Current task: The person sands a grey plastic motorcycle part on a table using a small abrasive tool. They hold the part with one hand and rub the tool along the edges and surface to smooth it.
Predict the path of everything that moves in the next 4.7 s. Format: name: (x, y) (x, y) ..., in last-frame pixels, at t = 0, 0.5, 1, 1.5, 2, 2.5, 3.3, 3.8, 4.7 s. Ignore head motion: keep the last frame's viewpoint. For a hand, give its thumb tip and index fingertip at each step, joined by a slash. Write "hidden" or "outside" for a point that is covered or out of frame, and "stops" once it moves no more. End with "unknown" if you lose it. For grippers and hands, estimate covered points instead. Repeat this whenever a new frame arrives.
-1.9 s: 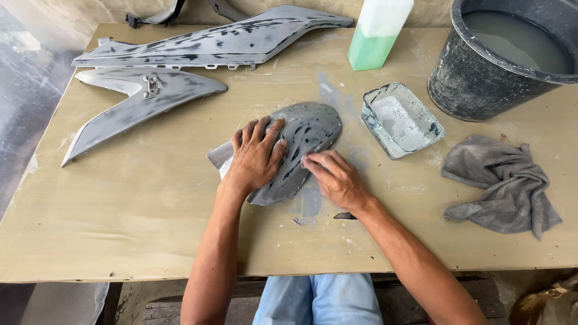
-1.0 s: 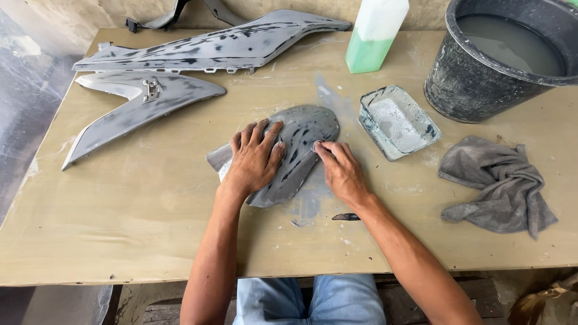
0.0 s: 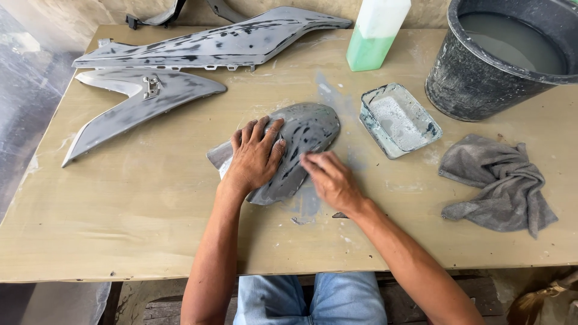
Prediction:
small piece of sandpaper: (307, 155) (302, 160) hidden hidden hidden hidden hidden hidden (320, 134)
left hand: (282, 143)/(281, 121) (282, 145)/(274, 120) (295, 176)/(269, 123) (293, 189)/(269, 123) (292, 188)/(272, 124) (294, 183)/(273, 123) (285, 150)/(281, 122) (280, 147)/(276, 122) (270, 147)/(275, 126)
right hand: (312, 166)/(300, 160) (314, 166)/(300, 159) (322, 155)/(311, 143) (322, 151)/(312, 142) (313, 164)/(299, 154) (320, 157)/(304, 146) (322, 163)/(302, 151) (312, 160)/(309, 139) (314, 162)/(318, 135)

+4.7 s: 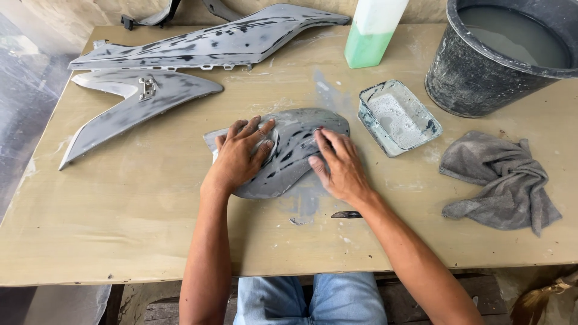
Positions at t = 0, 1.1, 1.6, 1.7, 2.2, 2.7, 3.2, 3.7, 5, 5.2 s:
rounded grey plastic motorcycle part: (283, 149) (290, 144) (291, 145) (291, 144) (290, 142) (290, 143) (290, 141) (291, 140) (286, 128) (291, 129)
small piece of sandpaper: (318, 131) (291, 164) (303, 153) (306, 150) (317, 140) (313, 141) (309, 143) (305, 145) (322, 125) (299, 140)
left hand: (267, 145)/(273, 124) (282, 140)/(281, 115) (283, 141)/(284, 119) (284, 140)/(283, 118) (283, 137)/(281, 115) (282, 139)/(275, 117) (283, 137)/(274, 114) (292, 178)/(286, 124) (271, 169)/(276, 126) (273, 172)/(279, 130)
right hand: (312, 159)/(316, 132) (299, 176)/(286, 167) (305, 174)/(292, 168) (319, 159)/(308, 148) (324, 152)/(315, 139) (324, 158)/(311, 140) (300, 180)/(301, 147) (307, 169)/(303, 152) (316, 155)/(321, 122) (290, 192)/(295, 146)

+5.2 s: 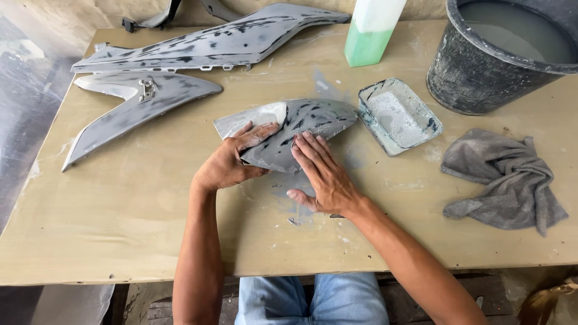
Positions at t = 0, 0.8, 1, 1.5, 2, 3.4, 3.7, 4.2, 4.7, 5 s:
rounded grey plastic motorcycle part: (287, 131) (288, 125) (289, 122) (290, 123) (286, 123) (278, 147) stops
small piece of sandpaper: (295, 142) hidden hidden hidden hidden hidden hidden hidden (317, 144) (312, 147)
left hand: (270, 174)/(275, 131) (278, 184)/(279, 125) (283, 184)/(281, 125) (284, 176)/(281, 127) (294, 117)/(285, 94) (289, 133)/(276, 116) (287, 131)/(280, 111) (287, 132)/(283, 112) (284, 135)/(288, 118) (282, 132)/(287, 117)
right hand: (287, 193)/(292, 147) (287, 193)/(287, 151) (303, 164)/(312, 133) (295, 167)/(308, 136) (294, 169)/(301, 138) (287, 186)/(297, 153) (288, 177)/(297, 147) (298, 161)/(307, 134) (317, 157)/(317, 136) (303, 178)/(294, 152)

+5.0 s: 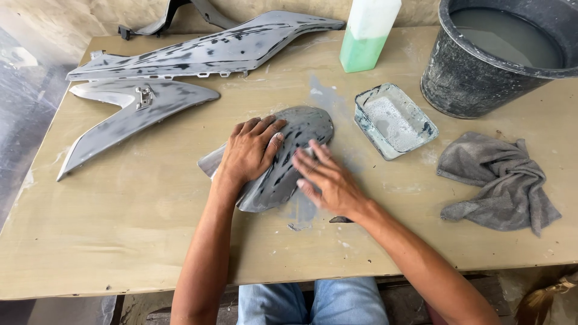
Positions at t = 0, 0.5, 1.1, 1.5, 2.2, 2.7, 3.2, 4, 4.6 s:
right hand: (300, 183)/(292, 157) (297, 174)/(308, 146) (284, 205)/(291, 165) (291, 192)/(300, 156) (293, 183)/(305, 155) (293, 173)/(306, 146) (284, 171)/(301, 151) (285, 173)/(303, 150) (266, 212)/(283, 177)

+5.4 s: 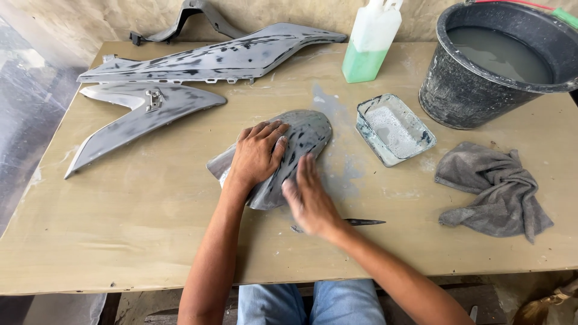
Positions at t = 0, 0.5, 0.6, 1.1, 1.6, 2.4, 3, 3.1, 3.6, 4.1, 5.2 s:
small piece of sandpaper: hidden hidden hidden hidden hidden hidden hidden hidden (314, 159) (305, 170) (311, 163)
right hand: (285, 178)/(301, 156) (274, 215)/(280, 176) (274, 226)/(275, 183) (290, 210)/(285, 172) (295, 200)/(286, 169) (289, 219)/(286, 176) (304, 185)/(304, 154) (303, 182)/(307, 151) (297, 193)/(299, 161) (290, 212)/(285, 175) (308, 177)/(307, 152)

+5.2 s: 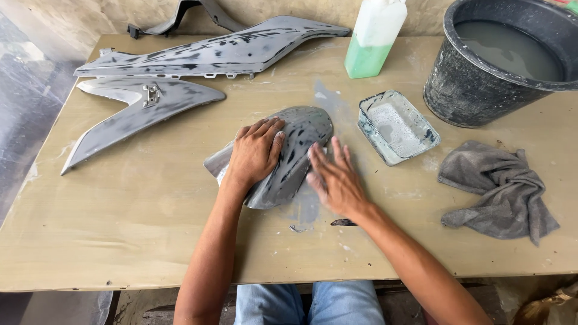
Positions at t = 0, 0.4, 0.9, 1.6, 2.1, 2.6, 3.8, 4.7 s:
small piece of sandpaper: (312, 161) (315, 158) (320, 148) (311, 163) (306, 161) (319, 145) hidden hidden
left hand: (282, 135)/(284, 122) (281, 136)/(283, 123) (284, 138)/(277, 122) (282, 157)/(274, 124) (277, 148)/(277, 125) (289, 177)/(265, 127) (270, 201)/(275, 132) (279, 159)/(268, 125)
right hand: (310, 175)/(309, 149) (303, 187)/(301, 158) (307, 173)/(304, 146) (295, 211)/(297, 168) (296, 201)/(289, 165) (307, 175)/(306, 144) (319, 166)/(325, 136) (312, 172)/(328, 139)

